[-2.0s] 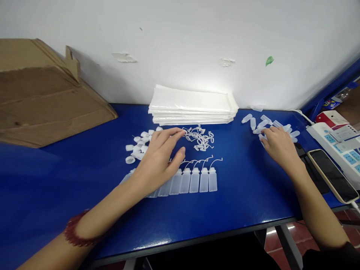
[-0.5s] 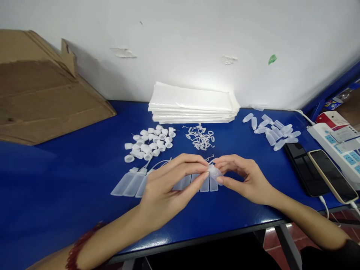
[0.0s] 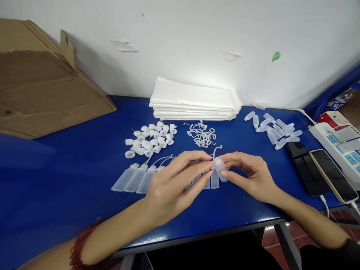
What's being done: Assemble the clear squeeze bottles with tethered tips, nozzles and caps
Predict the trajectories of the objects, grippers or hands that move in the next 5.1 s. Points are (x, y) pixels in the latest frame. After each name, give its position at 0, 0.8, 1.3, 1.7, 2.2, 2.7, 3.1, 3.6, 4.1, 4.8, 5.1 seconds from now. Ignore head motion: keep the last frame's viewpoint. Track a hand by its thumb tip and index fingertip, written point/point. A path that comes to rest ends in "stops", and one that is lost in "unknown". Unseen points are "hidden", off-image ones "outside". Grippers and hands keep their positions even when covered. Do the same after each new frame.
clear squeeze bottle: (221, 170) (235, 169) (231, 175) (226, 175) stops
clear squeeze bottle: hidden hidden hidden hidden hidden hidden hidden (270, 126) (235, 151) (229, 159) (229, 160)
white tethered tip: (216, 149) (233, 148) (232, 157) (230, 157) stops
white tethered tip: hidden hidden hidden hidden hidden hidden hidden (200, 129) (209, 139) (222, 148) (223, 145)
left hand: (205, 170)/(219, 165) (226, 173)/(236, 160) (227, 183)/(230, 171) (221, 181)/(228, 170) (201, 153)/(206, 144) (203, 157)/(207, 151) (205, 155)/(211, 149) (195, 145)/(203, 132) (207, 160)/(218, 135) (211, 175)/(228, 157) (212, 178)/(228, 164)
right hand: (221, 175)/(215, 161) (225, 169)/(230, 161) (264, 131)/(263, 135) (271, 129)/(272, 132) (262, 134)/(260, 131) (261, 137)/(255, 129) (265, 136)/(256, 128) (269, 136)/(259, 133) (238, 157)/(234, 147) (231, 166)/(225, 156) (231, 167)/(223, 148)

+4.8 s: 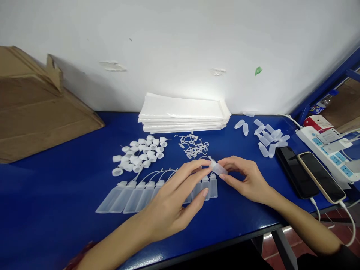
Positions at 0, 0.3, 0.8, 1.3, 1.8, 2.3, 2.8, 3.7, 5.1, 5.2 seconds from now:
clear squeeze bottle: (219, 170) (219, 171) (220, 171) (216, 176) (215, 185) (218, 186) (222, 188) (220, 195) stops
clear squeeze bottle: (263, 150) (263, 150) (263, 150) (263, 150) (263, 150) (263, 150) (263, 150) (263, 149) (221, 180) (217, 185)
white tethered tip: (210, 159) (212, 156) (214, 152) (210, 157) (211, 160) (220, 159) (223, 165) stops
left hand: (201, 188)/(216, 169) (203, 190)/(217, 175) (201, 188)/(217, 174) (205, 188)/(218, 171) (210, 191)/(217, 177) (212, 191)/(220, 177) (220, 194)/(225, 180) (190, 169)/(200, 162) (201, 175)/(205, 179) (203, 177)/(207, 180)
right hand: (221, 176)/(214, 167) (221, 178)/(211, 159) (221, 178)/(214, 162) (215, 190)/(215, 168) (207, 205)/(212, 175) (215, 185)/(214, 175) (221, 183)/(228, 188) (261, 143)/(258, 144) (221, 186)/(217, 179) (217, 192)/(213, 186)

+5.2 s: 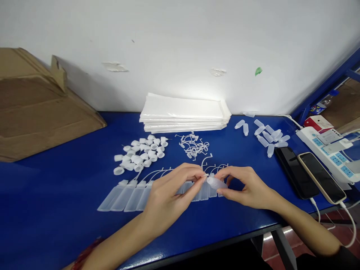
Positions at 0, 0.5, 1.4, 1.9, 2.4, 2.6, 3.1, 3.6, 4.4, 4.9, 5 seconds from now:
clear squeeze bottle: (217, 183) (217, 181) (217, 180) (219, 181) (222, 183) (227, 187) (233, 189) (229, 184) stops
white tethered tip: (205, 159) (201, 160) (208, 162) (215, 157) (221, 155) (227, 160) (233, 166) (228, 164) stops
left hand: (203, 176)/(207, 179) (204, 179)/(211, 180) (205, 181)/(211, 179) (208, 185)/(216, 177) (217, 188)/(224, 176) (221, 193)/(229, 179) (229, 195)/(235, 182) (228, 191)/(230, 179) (204, 165)/(201, 154) (204, 165)/(199, 150) (203, 165)/(198, 149)
right hand: (217, 191)/(213, 185) (217, 189)/(209, 176) (218, 188)/(208, 177) (218, 186)/(213, 174) (219, 185)/(221, 176) (223, 178)/(226, 180) (249, 151)/(247, 170) (247, 151)/(247, 170) (260, 143)/(259, 149) (267, 144)/(264, 146) (271, 146)/(268, 145)

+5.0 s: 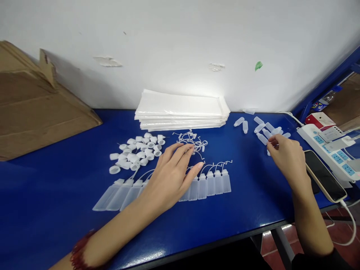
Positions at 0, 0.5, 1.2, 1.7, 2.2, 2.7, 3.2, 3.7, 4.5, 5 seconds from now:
clear squeeze bottle: hidden (269, 148) (235, 162) (229, 167) (229, 167) (226, 169) (224, 175) (234, 182) (236, 183) (237, 185)
white tethered tip: (197, 149) (200, 149) (209, 156) (214, 161) (215, 162) (213, 162) (215, 151) (226, 150) (231, 160) (232, 162)
left hand: (201, 163)/(195, 147) (199, 165)/(198, 150) (203, 174)/(206, 157) (207, 181)/(214, 162) (209, 184)/(214, 164) (210, 187)/(215, 168) (211, 188)/(216, 178) (223, 184)/(233, 172) (232, 188)/(237, 173) (224, 181)/(226, 167)
right hand: (271, 144)/(268, 143) (268, 145)/(269, 145) (234, 166)/(234, 162) (227, 170)/(225, 165) (227, 171)/(225, 165) (225, 173)/(220, 162) (225, 177)/(214, 168) (237, 175)/(223, 174) (255, 142)/(250, 144) (262, 139)/(256, 137)

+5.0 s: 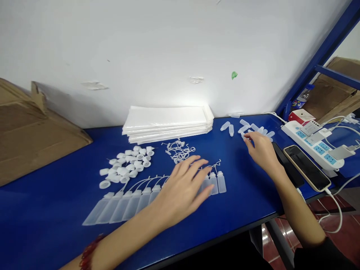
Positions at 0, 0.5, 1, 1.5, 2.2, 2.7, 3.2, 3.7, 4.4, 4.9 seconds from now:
clear squeeze bottle: hidden hidden (239, 138) (215, 167) (212, 176) (210, 178) (211, 169) (218, 161) (229, 177) (229, 179)
white tethered tip: hidden hidden (185, 153) (199, 171) (202, 178) (197, 179) (197, 165) (220, 137) (229, 158) (227, 161)
left hand: (210, 183)/(212, 169) (194, 156)/(196, 153) (183, 156)/(189, 147) (191, 175)/(196, 175) (195, 180)/(201, 178) (200, 180)/(203, 179) (201, 182)/(200, 164) (214, 172)/(218, 156) (229, 184)/(231, 171) (229, 186)/(231, 175)
right hand: (246, 139)/(242, 138) (247, 142)/(241, 139) (241, 142)/(237, 143) (212, 173)/(211, 167) (208, 182)/(202, 173) (208, 184)/(197, 171) (210, 177)/(200, 164) (219, 157)/(214, 150) (257, 131)/(253, 129) (253, 131)/(250, 130)

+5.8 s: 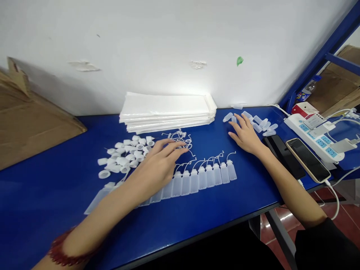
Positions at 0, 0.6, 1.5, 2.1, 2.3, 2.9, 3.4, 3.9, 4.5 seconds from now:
clear squeeze bottle: (233, 120) (233, 120) (235, 128) (223, 138) (209, 163) (205, 162) (204, 165) (208, 165) (204, 166)
white tethered tip: hidden hidden (182, 145) (187, 145) (195, 156) (195, 165) (196, 166) (197, 152) (203, 151)
left hand: (173, 159)/(189, 151) (172, 158)/(187, 149) (173, 153)/(183, 152) (177, 148)/(180, 150) (186, 157)/(188, 159) (190, 167)/(191, 173) (192, 168)/(194, 171) (195, 171)/(202, 170) (199, 171)/(203, 167)
right hand: (230, 132)/(227, 124) (231, 131)/(229, 128) (238, 131)/(232, 128) (225, 143)/(224, 134) (213, 172)/(209, 154) (210, 176)/(216, 164) (207, 179)/(213, 167) (207, 175)/(209, 165) (207, 182)/(198, 166)

